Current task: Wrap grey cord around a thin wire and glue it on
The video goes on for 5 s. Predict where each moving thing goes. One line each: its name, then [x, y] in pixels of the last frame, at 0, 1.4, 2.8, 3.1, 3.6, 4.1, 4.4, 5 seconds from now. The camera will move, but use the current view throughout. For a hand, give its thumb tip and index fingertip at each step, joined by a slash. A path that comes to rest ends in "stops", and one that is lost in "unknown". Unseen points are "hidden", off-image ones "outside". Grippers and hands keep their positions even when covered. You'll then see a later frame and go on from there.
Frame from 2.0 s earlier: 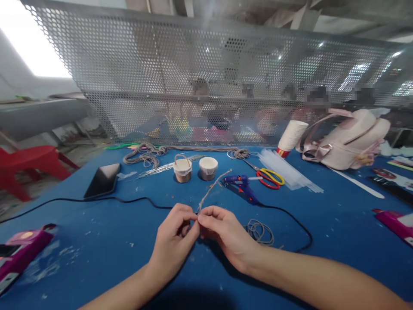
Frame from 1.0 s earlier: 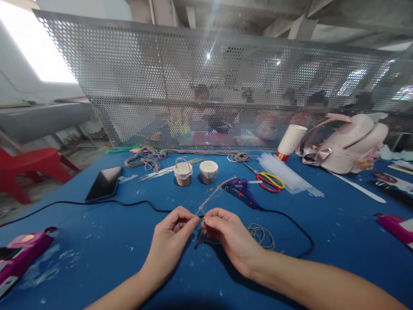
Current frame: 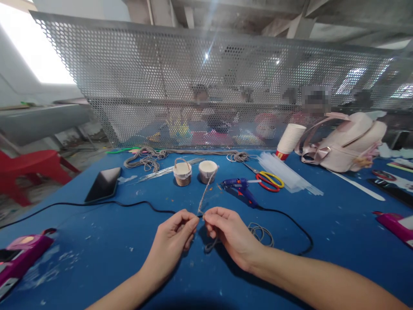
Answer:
thin cord-wrapped wire: [206, 189] [204, 187] [207, 198] [209, 195] [199, 189] [199, 189] [209, 189] [225, 209]
long grey cord: [259, 234] [261, 235] [260, 240] [262, 240] [263, 245] [260, 245] [261, 243] [262, 257]
blue hot glue gun: [238, 186] [238, 186] [238, 186] [238, 186] [238, 186] [237, 186] [246, 182] [257, 190]
left hand: [198, 217]/[197, 230] [198, 218]/[194, 228] [195, 222]/[191, 223] [201, 224]/[192, 225] [197, 217]/[185, 219] [195, 210]/[189, 217] [195, 212]/[198, 218] [207, 229]/[211, 230]
right hand: [204, 218]/[205, 224] [202, 220]/[204, 226] [194, 234]/[193, 246] [191, 248]/[192, 262] [248, 204]/[253, 209] [238, 193]/[236, 192] [239, 191]/[239, 193] [240, 198]/[242, 199]

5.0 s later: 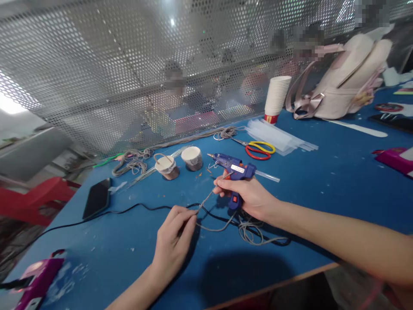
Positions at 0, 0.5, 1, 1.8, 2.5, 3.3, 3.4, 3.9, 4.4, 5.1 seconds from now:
thin cord-wrapped wire: [210, 195] [207, 198] [190, 181] stops
long grey cord: [250, 230] [250, 229] [249, 224] [217, 231] [202, 233] stops
blue hot glue gun: [234, 168] [232, 171] [251, 158] [221, 206] [214, 217] [215, 217] [216, 213] [214, 221] [215, 216] [216, 216]
left hand: [193, 219]/[199, 218] [187, 209]/[188, 216] [175, 202]/[179, 207] [181, 213]/[182, 219] [180, 213]/[181, 224] stops
right hand: [216, 182]/[221, 181] [216, 186]/[217, 185] [232, 165]/[235, 167] [214, 216]/[215, 214] [212, 226]/[220, 229] stops

